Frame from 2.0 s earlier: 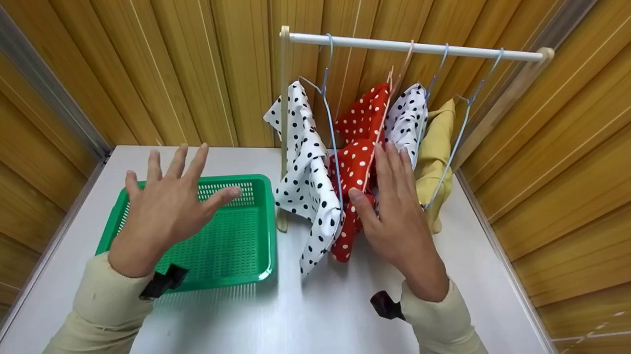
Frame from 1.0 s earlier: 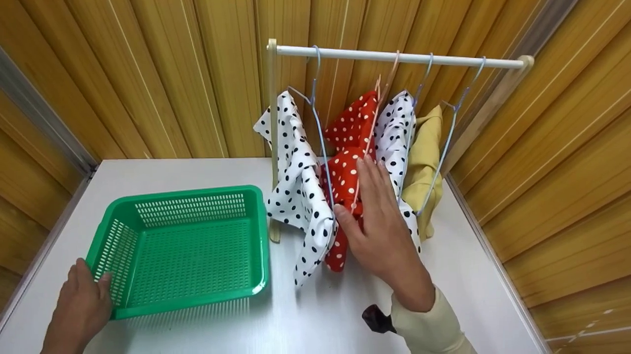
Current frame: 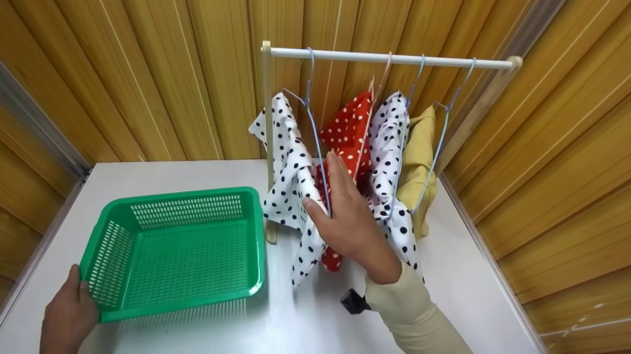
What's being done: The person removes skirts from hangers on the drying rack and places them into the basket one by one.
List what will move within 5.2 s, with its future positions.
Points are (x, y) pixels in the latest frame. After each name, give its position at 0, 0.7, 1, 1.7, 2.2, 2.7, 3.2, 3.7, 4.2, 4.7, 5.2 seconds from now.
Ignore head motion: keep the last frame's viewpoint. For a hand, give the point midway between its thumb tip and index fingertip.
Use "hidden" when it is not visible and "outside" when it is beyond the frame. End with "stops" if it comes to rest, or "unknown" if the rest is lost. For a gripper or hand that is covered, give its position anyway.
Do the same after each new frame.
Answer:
white skirt with black polka dots: (294, 187) (294, 187) (295, 187) (295, 186) (296, 188) (299, 185) (301, 192) (306, 199) (307, 202) stops
blue wire hanger: (317, 141) (316, 140) (318, 138) (324, 134) (331, 133) (339, 125) (343, 131) (347, 139) (348, 141) stops
right hand: (321, 178) (318, 174) (320, 171) (326, 168) (333, 170) (341, 168) (344, 180) (349, 190) (349, 194) (348, 197) (349, 199)

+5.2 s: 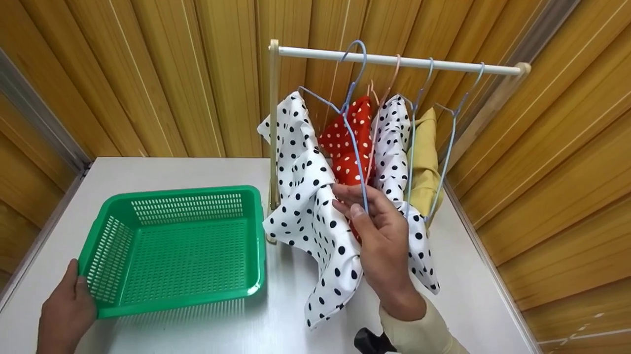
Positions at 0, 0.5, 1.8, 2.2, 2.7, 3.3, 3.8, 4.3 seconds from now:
white skirt with black polka dots: (313, 206) (313, 209) (315, 215) (315, 216) (313, 221) (315, 221) (309, 230) (293, 244)
blue wire hanger: (354, 145) (356, 147) (357, 151) (357, 151) (357, 155) (368, 154) (387, 151) (392, 154)
left hand: (77, 270) (77, 270) (84, 266) (102, 247) (206, 206) (298, 225) (280, 228) (250, 224)
right hand: (356, 201) (357, 205) (360, 210) (358, 213) (357, 220) (366, 218) (387, 206) (398, 208)

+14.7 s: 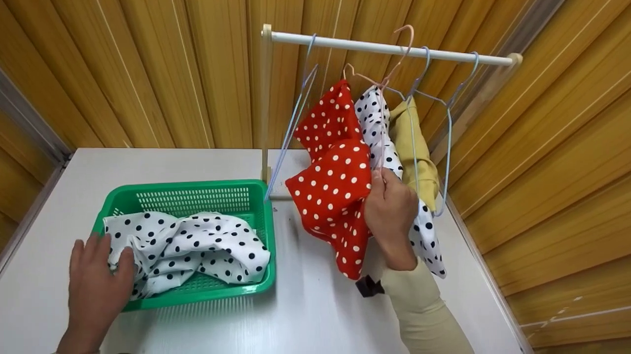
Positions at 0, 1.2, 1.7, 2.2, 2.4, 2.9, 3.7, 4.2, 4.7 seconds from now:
red skirt with white polka dots: (332, 180) (331, 192) (331, 191) (337, 193) (336, 196) (340, 195) (339, 204) (329, 209) (321, 207)
left hand: (118, 245) (274, 217) (317, 205) (311, 201) (311, 201) (320, 187) (318, 201) (314, 211) (293, 217)
right hand: (380, 178) (383, 184) (383, 186) (387, 189) (386, 191) (389, 195) (397, 193) (395, 191) (393, 185)

